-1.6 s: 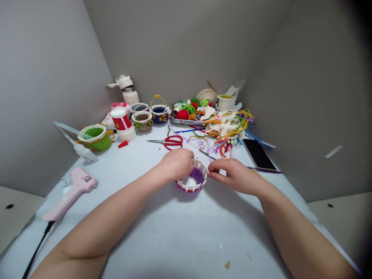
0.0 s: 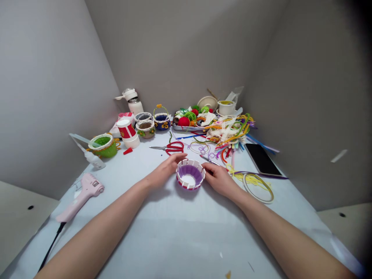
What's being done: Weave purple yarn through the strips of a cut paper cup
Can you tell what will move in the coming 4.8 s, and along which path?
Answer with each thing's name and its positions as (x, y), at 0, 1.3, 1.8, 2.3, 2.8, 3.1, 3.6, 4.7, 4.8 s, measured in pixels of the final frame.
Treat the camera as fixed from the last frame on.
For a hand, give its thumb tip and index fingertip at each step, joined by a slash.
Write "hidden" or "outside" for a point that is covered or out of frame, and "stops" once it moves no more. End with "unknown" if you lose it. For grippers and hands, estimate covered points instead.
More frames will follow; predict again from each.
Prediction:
cut paper cup woven with purple yarn: (191, 174) (192, 177) (193, 177) (196, 179) (197, 180) (197, 180) (197, 181) (190, 180) (190, 180)
left hand: (182, 160)/(188, 155) (192, 164)/(192, 167) (191, 165)/(191, 166) (186, 167)/(187, 170) (195, 168)/(196, 169) (196, 166)/(194, 169) (197, 166)/(195, 169) (184, 170)/(186, 169) (188, 170)/(190, 167)
right hand: (203, 171)/(196, 173) (204, 164)/(208, 169) (200, 170)/(203, 174) (207, 174)/(209, 178) (205, 172)/(205, 176) (215, 171)/(215, 176) (207, 168)/(208, 173) (204, 174)/(205, 178) (203, 174)/(204, 177)

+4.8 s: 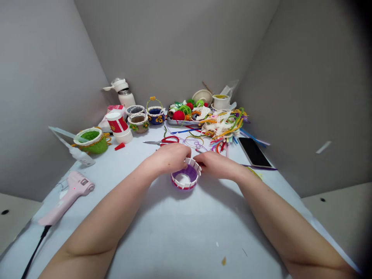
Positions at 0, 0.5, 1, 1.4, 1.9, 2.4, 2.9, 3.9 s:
left hand: (185, 164)/(187, 161) (188, 158)/(188, 161) (188, 158)/(187, 162) (189, 158)/(188, 160) (184, 161)/(185, 164) (192, 163)/(191, 165) stops
right hand: (200, 168)/(200, 171) (205, 164)/(204, 169) (203, 158)/(203, 163) (203, 163)/(202, 168) (207, 172)/(210, 176) (201, 169)/(204, 173) (205, 162)/(207, 167) (210, 166)/(208, 172)

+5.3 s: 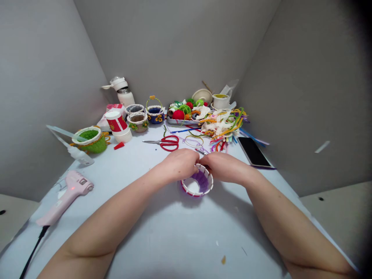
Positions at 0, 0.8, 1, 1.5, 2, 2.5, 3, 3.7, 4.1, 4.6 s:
cut paper cup woven with purple yarn: (196, 181) (197, 181) (197, 181) (197, 182) (198, 180) (203, 181) (196, 183) (194, 174) stops
left hand: (194, 168)/(194, 167) (197, 165)/(195, 169) (197, 165)/(196, 168) (197, 165)/(194, 168) (197, 165)/(194, 168) (193, 169)/(191, 174) (193, 169)/(190, 172) (186, 161)/(188, 162) (192, 163)/(195, 161) (202, 164)/(200, 164)
right hand: (205, 171)/(205, 174) (216, 168)/(216, 173) (215, 169)/(216, 174) (212, 174)/(211, 179) (220, 173)/(223, 179) (213, 179)/(210, 183) (204, 176)/(207, 183) (204, 169)/(198, 166) (205, 170)/(202, 175) (209, 166)/(209, 171)

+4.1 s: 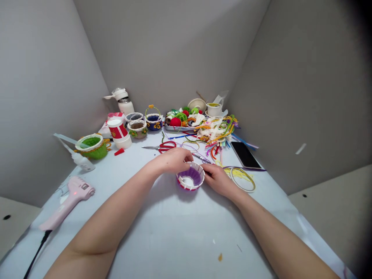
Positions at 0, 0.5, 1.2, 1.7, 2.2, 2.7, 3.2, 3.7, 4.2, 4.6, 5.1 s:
cut paper cup woven with purple yarn: (191, 177) (192, 178) (191, 179) (192, 179) (195, 179) (194, 186) (194, 185) (195, 187) (196, 184) (198, 180) (194, 183)
left hand: (188, 166)/(191, 164) (197, 167)/(196, 167) (195, 167)/(192, 169) (196, 166)/(192, 170) (193, 168)/(192, 173) (194, 172)/(195, 172) (196, 169)/(193, 173) (198, 170)/(194, 174) (196, 168)/(193, 172) (194, 167)/(190, 171) (195, 170)/(195, 172)
right hand: (201, 172)/(199, 178) (204, 168)/(205, 173) (197, 161)/(200, 167) (200, 164)/(204, 169) (205, 174)/(207, 179) (197, 175)/(200, 180) (205, 170)/(206, 173) (200, 170)/(202, 174) (209, 172)/(209, 177) (205, 175)/(202, 179) (202, 173)/(200, 177)

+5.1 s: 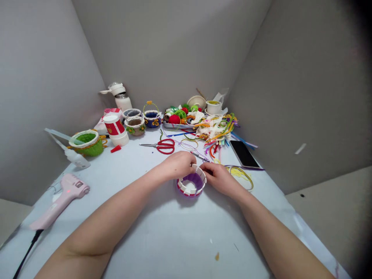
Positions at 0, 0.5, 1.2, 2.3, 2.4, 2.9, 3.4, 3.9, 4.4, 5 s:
cut paper cup woven with purple yarn: (192, 182) (194, 183) (194, 184) (199, 180) (196, 181) (192, 181) (194, 185) stops
left hand: (193, 169)/(193, 171) (198, 173)/(200, 171) (199, 168)/(195, 171) (193, 165)/(193, 168) (195, 166)/(194, 165) (191, 168)/(191, 170) (197, 175)/(200, 173) (200, 170)/(197, 173) stops
right hand: (201, 171)/(198, 176) (200, 172)/(200, 177) (202, 167)/(204, 171) (205, 173)/(207, 178) (202, 172)/(204, 177) (201, 172)/(201, 176) (206, 173)/(207, 177) (206, 168)/(209, 174) (203, 174)/(204, 177) (213, 175)/(214, 179)

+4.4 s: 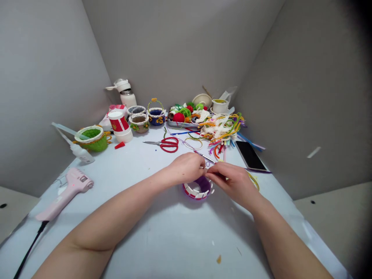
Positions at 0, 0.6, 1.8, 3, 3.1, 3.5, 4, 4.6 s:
left hand: (204, 170)/(201, 173) (205, 170)/(200, 173) (196, 167)/(194, 169) (202, 168)/(200, 172) (204, 168)/(200, 172) (205, 168)/(199, 172) (200, 168)/(199, 171) (202, 173)/(201, 174)
right hand: (207, 174)/(208, 177) (218, 176)/(219, 180) (210, 170)/(207, 173) (209, 175)/(204, 177) (212, 177)/(208, 179) (220, 174)/(218, 177) (212, 179)/(215, 186) (202, 175)/(200, 176)

